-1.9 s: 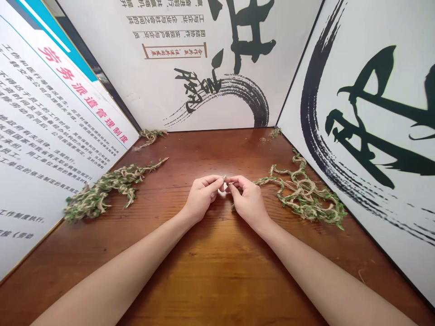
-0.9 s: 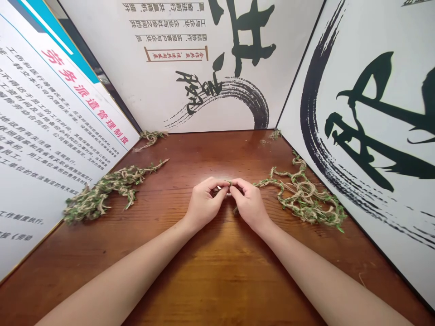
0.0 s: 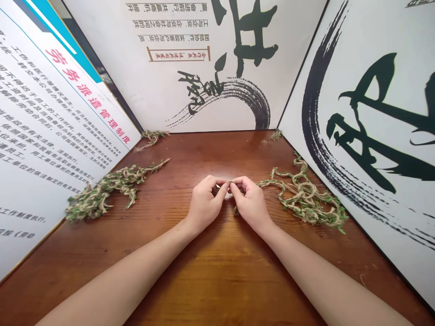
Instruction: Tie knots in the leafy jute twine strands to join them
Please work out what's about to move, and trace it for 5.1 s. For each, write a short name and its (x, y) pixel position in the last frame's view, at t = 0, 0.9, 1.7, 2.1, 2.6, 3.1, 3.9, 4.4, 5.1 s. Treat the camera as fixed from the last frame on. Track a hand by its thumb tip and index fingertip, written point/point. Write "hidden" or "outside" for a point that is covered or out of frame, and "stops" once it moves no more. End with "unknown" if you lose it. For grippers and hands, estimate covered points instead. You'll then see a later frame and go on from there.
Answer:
left hand: (227, 184)/(229, 186) (230, 184)/(229, 188) (229, 191)/(226, 179) (226, 185)/(220, 174) (223, 183)/(208, 167) (224, 183)/(216, 169) (229, 183)/(224, 182) (228, 184)/(223, 175) (231, 184)/(227, 183)

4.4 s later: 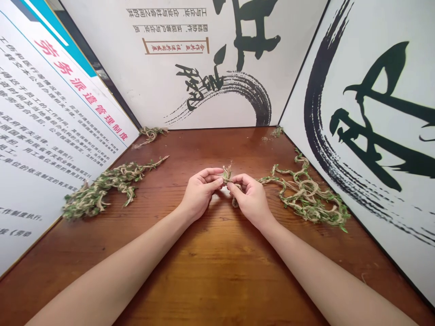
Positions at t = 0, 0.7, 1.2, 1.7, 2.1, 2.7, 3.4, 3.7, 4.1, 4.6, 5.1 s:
leafy jute twine strand: (227, 177) (229, 179) (230, 180) (232, 181) (231, 180) (229, 178) (223, 179) (223, 182) stops
left hand: (227, 182)/(222, 173) (230, 182)/(227, 181) (233, 184)/(227, 184) (236, 187)/(228, 185) (234, 185)/(230, 186) (230, 180)/(225, 180) (218, 172)/(211, 173) (218, 171)/(211, 175) (224, 175)/(217, 179) (216, 171)/(211, 176) (208, 170)/(205, 175)
right hand: (227, 183)/(227, 184) (228, 183)/(229, 185) (229, 183)/(230, 186) (229, 183)/(230, 185) (231, 180)/(232, 183) (229, 180)/(231, 184) (228, 184)/(226, 176) (228, 187)/(223, 178) (223, 185)/(221, 186) (223, 185)/(219, 181) (225, 189)/(219, 183)

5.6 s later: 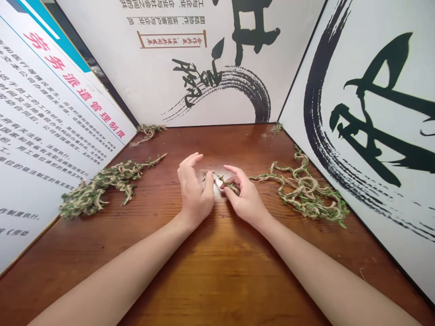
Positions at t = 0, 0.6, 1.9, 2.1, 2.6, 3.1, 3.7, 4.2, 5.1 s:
leafy jute twine strand: (224, 184) (232, 187) (228, 182) (228, 183) (226, 176) (228, 178) (228, 177) (227, 174) (226, 178)
left hand: (209, 173)/(203, 158) (219, 190)/(238, 174) (223, 188)/(223, 193) (224, 179)/(225, 192) (228, 182)/(229, 181) (226, 184)/(230, 185) (223, 179)/(223, 183) (224, 181)/(224, 176) (221, 177)/(220, 188)
right hand: (225, 188)/(222, 168) (222, 187)/(219, 172) (231, 180)/(230, 183) (227, 180)/(229, 184) (227, 182)/(221, 182) (227, 180)/(225, 184) (229, 177)/(229, 182) (227, 179)/(225, 183) (228, 180)/(229, 184)

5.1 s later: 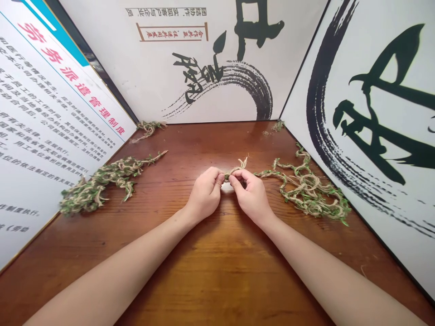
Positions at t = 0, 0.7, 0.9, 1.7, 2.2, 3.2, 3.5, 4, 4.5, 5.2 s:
left hand: (222, 174)/(222, 185) (229, 181)/(229, 174) (229, 180)/(231, 177) (226, 175)/(224, 181) (224, 175)/(221, 178) (225, 177)/(227, 179) (235, 181)/(230, 182) (228, 180)/(230, 184) (231, 181)/(232, 184) (222, 165)/(223, 177)
right hand: (229, 177)/(230, 182) (231, 175)/(232, 183) (230, 176)/(231, 183) (230, 176)/(230, 181) (230, 175)/(231, 180) (233, 174)/(233, 179) stops

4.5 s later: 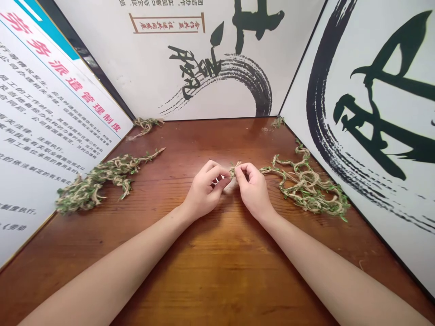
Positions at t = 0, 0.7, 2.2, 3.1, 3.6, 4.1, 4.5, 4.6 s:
leafy jute twine strand: (232, 172) (227, 174) (223, 176) (219, 176) (224, 180) (224, 182) (226, 183) (228, 179)
left hand: (229, 178)/(230, 182) (220, 162)/(221, 174) (202, 152)/(208, 167) (196, 151)/(204, 166) (217, 170)/(206, 147) (219, 168)/(223, 176) (222, 171)/(222, 178) (224, 176)/(225, 178)
right hand: (235, 168)/(234, 174) (233, 169)/(234, 176) (222, 182)/(226, 186) (224, 178)/(223, 188) (218, 181)/(221, 189) (218, 187)/(222, 194) (224, 187)/(219, 180) (231, 183)/(224, 178)

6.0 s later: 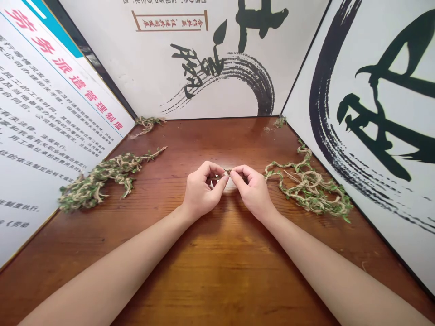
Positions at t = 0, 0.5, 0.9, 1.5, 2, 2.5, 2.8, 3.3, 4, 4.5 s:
left hand: (227, 178)/(223, 175) (226, 175)/(226, 166) (230, 177)/(231, 174) (229, 176)/(227, 177) (229, 177)/(232, 177) (225, 171)/(217, 171) (223, 171)/(225, 173) (230, 175)/(231, 170) (224, 176)/(229, 167) (225, 174)/(227, 167)

